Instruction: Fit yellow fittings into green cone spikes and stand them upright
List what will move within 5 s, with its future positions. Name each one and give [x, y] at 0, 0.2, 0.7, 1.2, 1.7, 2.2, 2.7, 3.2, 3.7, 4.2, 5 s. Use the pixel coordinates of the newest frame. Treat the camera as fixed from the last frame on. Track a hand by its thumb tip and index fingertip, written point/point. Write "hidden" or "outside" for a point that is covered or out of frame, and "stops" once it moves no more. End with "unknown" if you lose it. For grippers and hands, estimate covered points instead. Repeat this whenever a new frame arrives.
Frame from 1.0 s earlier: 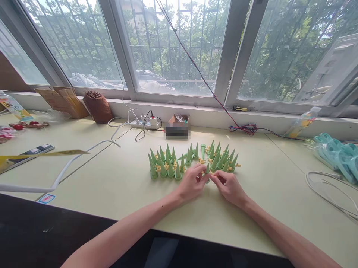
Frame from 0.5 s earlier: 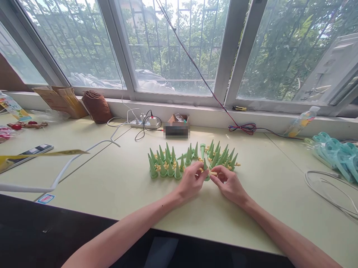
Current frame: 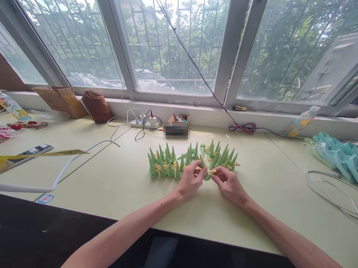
green cone spike: [205, 170] [205, 170] [208, 170] [210, 170] [211, 171] [212, 178] [210, 177] [208, 174] [210, 170] [209, 173] [209, 169]
left hand: [210, 167]/[206, 172] [209, 167]/[206, 171] [211, 174]/[211, 173] [209, 170]/[211, 169] [210, 167]/[211, 173] [212, 172]/[208, 169] [210, 176]/[210, 171] [209, 176]/[208, 169] [209, 169]/[207, 168] [209, 166]/[211, 178] [212, 172]/[208, 179]
right hand: [211, 174]/[212, 177] [212, 174]/[213, 178] [214, 172]/[217, 180] [216, 170]/[216, 176] [217, 170]/[218, 176] [216, 171]/[219, 179] [215, 172]/[220, 180] [215, 172]/[220, 181] [218, 169]/[220, 177] [217, 171]/[220, 179] [215, 172]/[221, 181]

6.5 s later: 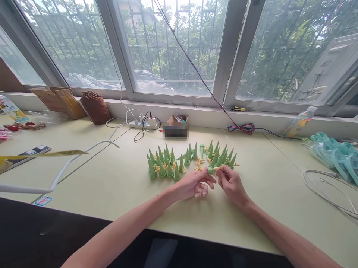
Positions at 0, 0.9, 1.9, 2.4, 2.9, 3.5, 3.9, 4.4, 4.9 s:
green cone spike: [211, 171] [212, 179] [207, 173] [208, 175] [207, 171] [206, 170] [206, 170] [206, 170] [207, 173]
left hand: [209, 167]/[216, 182] [213, 176]/[211, 178] [212, 175]/[207, 174] [209, 168]/[210, 178] [208, 172]/[206, 181] [211, 174]/[207, 180] [210, 172]/[207, 177] [210, 172]/[204, 178] [210, 177]/[208, 179]

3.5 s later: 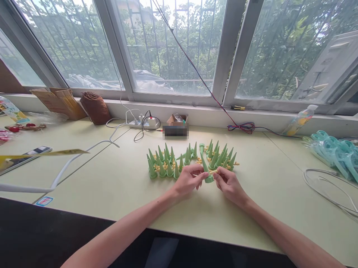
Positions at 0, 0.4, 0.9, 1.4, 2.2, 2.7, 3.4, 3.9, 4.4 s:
green cone spike: [206, 170] [206, 170] [206, 170] [207, 172] [211, 171] [212, 178] [209, 174] stops
left hand: [211, 173]/[207, 180] [210, 172]/[207, 177] [210, 171]/[204, 178] [210, 177]/[208, 178] [208, 165]/[211, 186] [210, 172]/[210, 186] [207, 176]/[209, 177] [206, 174]/[210, 174] [207, 166]/[210, 184]

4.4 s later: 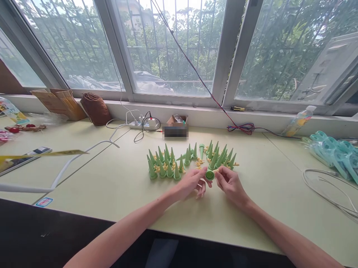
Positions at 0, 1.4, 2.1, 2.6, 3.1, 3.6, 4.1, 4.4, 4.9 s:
left hand: [207, 166]/[210, 185] [209, 168]/[210, 175] [211, 176]/[208, 187] [215, 181]/[206, 183] [212, 179]/[208, 180] [204, 176]/[209, 179] [207, 165]/[209, 180] [212, 173]/[211, 182] [214, 180]/[212, 179]

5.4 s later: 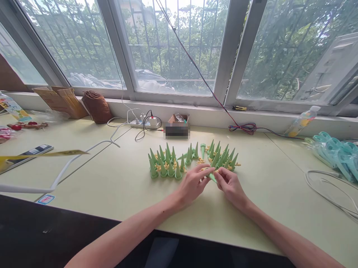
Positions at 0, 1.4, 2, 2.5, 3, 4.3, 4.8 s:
left hand: [209, 177]/[216, 170] [214, 176]/[210, 181] [213, 179]/[212, 170] [213, 179]/[212, 169] [214, 180]/[213, 171] [211, 170]/[212, 183] [216, 181]/[211, 183]

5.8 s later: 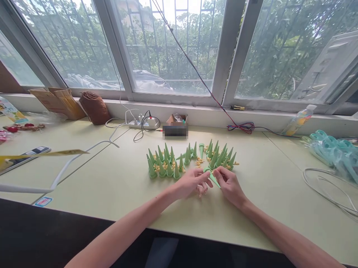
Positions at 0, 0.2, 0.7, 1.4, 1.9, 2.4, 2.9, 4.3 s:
green cone spike: [212, 177] [213, 181] [212, 181] [210, 176] [208, 174] stops
left hand: [211, 172]/[212, 180] [213, 177]/[211, 180] [213, 181]/[210, 172] [212, 176]/[209, 169] [212, 175]/[209, 167] [210, 175]/[208, 167] [211, 176]/[208, 167] [213, 173]/[212, 169]
right hand: [214, 171]/[217, 181] [213, 172]/[219, 182] [213, 171]/[220, 183] [214, 172]/[217, 182] [212, 174]/[210, 180] [212, 174]/[211, 178] [208, 177]/[209, 178] [206, 179]/[207, 188]

